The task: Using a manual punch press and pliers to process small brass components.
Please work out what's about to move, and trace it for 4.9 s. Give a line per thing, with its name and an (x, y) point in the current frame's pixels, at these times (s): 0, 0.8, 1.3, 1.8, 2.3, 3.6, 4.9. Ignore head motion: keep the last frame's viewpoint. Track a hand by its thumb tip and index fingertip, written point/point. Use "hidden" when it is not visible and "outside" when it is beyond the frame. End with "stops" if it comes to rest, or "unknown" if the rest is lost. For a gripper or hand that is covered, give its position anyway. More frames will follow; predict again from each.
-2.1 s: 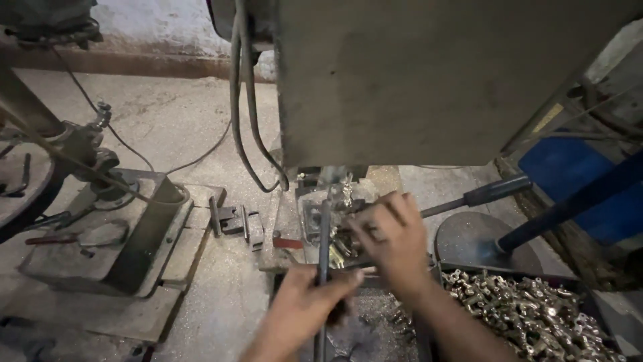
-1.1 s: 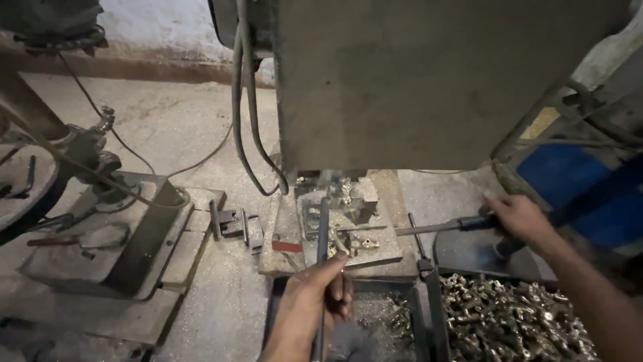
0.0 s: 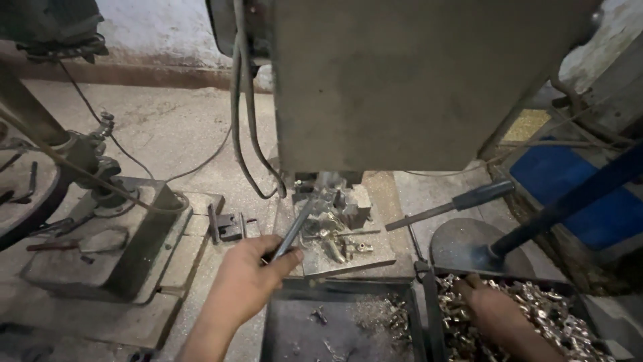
steel clamp lever rod: (281, 251) (323, 276) (319, 270) (320, 268) (285, 253) (302, 260) (318, 274)
press lever with dark grip: (452, 205) (452, 205) (451, 220) (453, 225) (454, 203) (454, 203) (449, 204)
small brass fitting: hidden hidden hidden hidden hidden (363, 277) (339, 196)
left hand: (298, 256)/(290, 261) (346, 282)/(334, 299) (333, 255)/(332, 290) (336, 257)/(335, 289) (307, 259)/(303, 270) (321, 254)/(315, 266) (332, 256)/(325, 289)
right hand: (469, 306)/(464, 293) (358, 226)/(359, 216) (474, 194)/(468, 200) (485, 201)/(484, 211) (474, 302)/(460, 286) (370, 289)/(363, 263) (468, 176)/(471, 166)

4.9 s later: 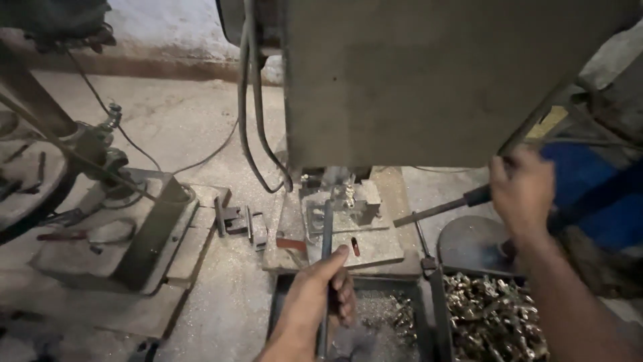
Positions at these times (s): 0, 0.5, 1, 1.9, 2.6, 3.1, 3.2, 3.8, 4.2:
steel clamp lever rod: (325, 271) (327, 270) (317, 267) (295, 250) (326, 270) (328, 268) (326, 268) (285, 247) (289, 248)
press lever with dark grip: (462, 202) (459, 233) (464, 205) (464, 205) (460, 221) (464, 225) (463, 219) (462, 203) (462, 203)
left hand: (340, 253)/(333, 286) (345, 250)/(335, 283) (339, 260)/(333, 284) (313, 259)/(305, 269) (339, 252)/(335, 289) (346, 254)/(343, 287) (347, 258)/(345, 286) (304, 256)/(300, 259) (308, 256)/(303, 261)
right hand: (482, 173)/(486, 163) (484, 208)/(479, 223) (495, 254)/(497, 259) (348, 233)/(348, 223) (486, 196)/(481, 205) (507, 198)/(499, 214) (511, 213)/(502, 225) (461, 310)/(456, 299) (375, 250)/(381, 241)

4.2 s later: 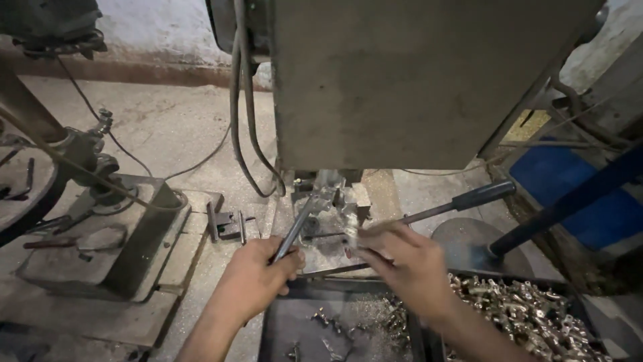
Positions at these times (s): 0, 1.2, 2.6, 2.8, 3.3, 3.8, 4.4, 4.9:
steel clamp lever rod: (281, 251) (322, 273) (290, 253) (291, 256) (318, 273) (320, 273) (304, 262) (282, 253)
press lever with dark grip: (452, 205) (451, 237) (457, 205) (457, 205) (453, 214) (449, 236) (452, 203) (452, 203)
small brass fitting: (351, 223) (346, 195) hidden hidden hidden hidden hidden hidden
small brass fitting: hidden hidden (383, 234) (342, 204) (343, 198) (343, 198) (343, 198) hidden
left hand: (300, 259)/(296, 263) (339, 254)/(334, 291) (308, 258)/(302, 270) (309, 262)/(304, 272) (333, 256)/(331, 293) (336, 256)/(332, 293) (320, 265)/(317, 287) (299, 258)/(294, 267)
right hand: (365, 252)/(371, 243) (475, 208)/(472, 224) (392, 261)/(391, 248) (347, 237)/(347, 230) (480, 182)/(486, 175) (477, 213)/(473, 220) (485, 288)/(488, 277) (476, 299)/(473, 278)

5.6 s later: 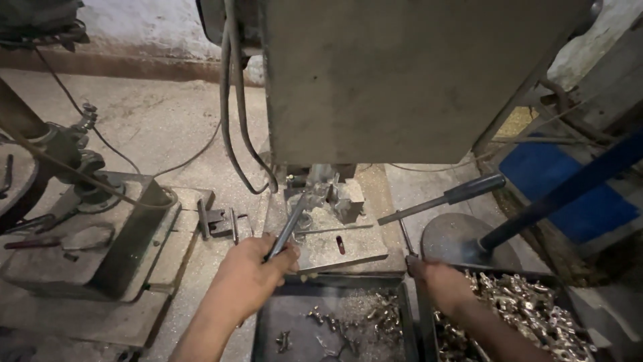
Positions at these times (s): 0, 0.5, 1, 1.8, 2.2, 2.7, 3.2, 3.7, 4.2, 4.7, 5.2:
steel clamp lever rod: (275, 248) (270, 247) (271, 244) (283, 243) (285, 249) (285, 250) (314, 259) (312, 258) (306, 253) (274, 242) (281, 244)
press lever with dark grip: (444, 199) (444, 199) (444, 199) (444, 199) (444, 199) (444, 199) (444, 199) (439, 220) (448, 198) stops
small brass fitting: hidden hidden hidden (327, 188) (326, 191) (327, 189) (336, 243) stops
left hand: (295, 251)/(290, 262) (286, 249)/(282, 250) (288, 249)/(282, 259) (300, 251)/(297, 265) (304, 254)/(303, 274) (310, 259)/(300, 268) (328, 249)/(324, 280) (328, 247)/(323, 280) (321, 254)/(317, 238) (294, 249)/(289, 233) (297, 254)/(290, 229)
right hand: (419, 278)/(412, 265) (364, 317)/(367, 311) (336, 346)/(334, 340) (329, 215)/(334, 204) (329, 211)/(333, 200) (332, 207)/(335, 195) (469, 171)/(481, 165) (461, 203)/(457, 203) (492, 207)/(481, 211) (447, 309)/(449, 292) (368, 248)/(370, 235)

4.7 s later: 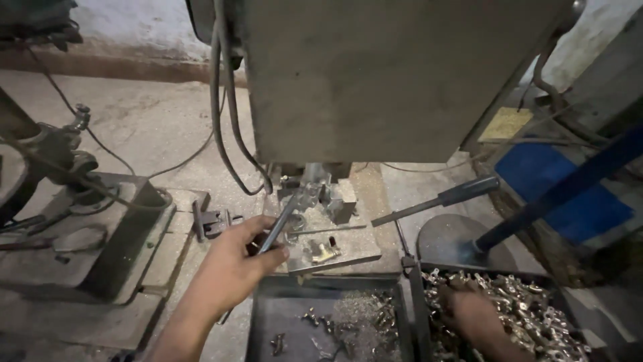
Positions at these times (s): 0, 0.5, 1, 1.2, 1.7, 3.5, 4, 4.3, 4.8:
steel clamp lever rod: (266, 245) (274, 247) (309, 262) (307, 263) (305, 261) hidden hidden hidden (248, 241)
press lever with dark grip: (438, 201) (438, 201) (438, 201) (439, 208) (434, 226) hidden hidden hidden (425, 198)
small brass fitting: hidden (350, 241) (330, 187) (330, 187) (330, 187) hidden hidden hidden hidden
left hand: (286, 253)/(282, 237) (289, 258)/(283, 232) (328, 253)/(327, 280) (323, 248)/(318, 280) (321, 246)/(318, 277) unknown
right hand: (445, 313)/(447, 296) (362, 251)/(364, 238) (389, 192)/(395, 180) (455, 183)/(465, 181) (449, 205)/(454, 207) unknown

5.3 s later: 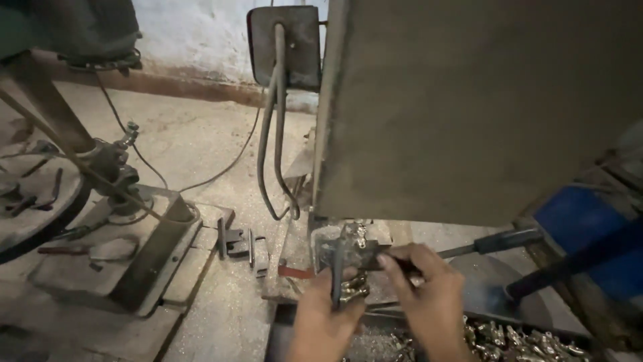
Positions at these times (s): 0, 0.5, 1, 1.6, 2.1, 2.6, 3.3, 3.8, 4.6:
steel clamp lever rod: (337, 300) (334, 302) (330, 307) (328, 314) (334, 312) (334, 310) (311, 300) (298, 292) (328, 310)
press lever with dark grip: (473, 247) (473, 247) (473, 247) (473, 247) (478, 255) (464, 274) (476, 251) stops
left hand: (360, 301)/(354, 265) (354, 302)/(324, 277) (348, 307)/(348, 298) (342, 324)/(339, 317) (354, 307)/(354, 332) (352, 299)/(352, 326) (331, 308)/(328, 307) (312, 303)/(316, 293) (341, 322)/(337, 321)
right hand: (384, 273)/(389, 260) (370, 313)/(362, 275) (369, 308)/(365, 289) (367, 299)/(368, 280) (504, 228)/(510, 217) (483, 260)/(483, 257) (471, 358)/(467, 343) outside/(470, 354) (361, 264)/(371, 252)

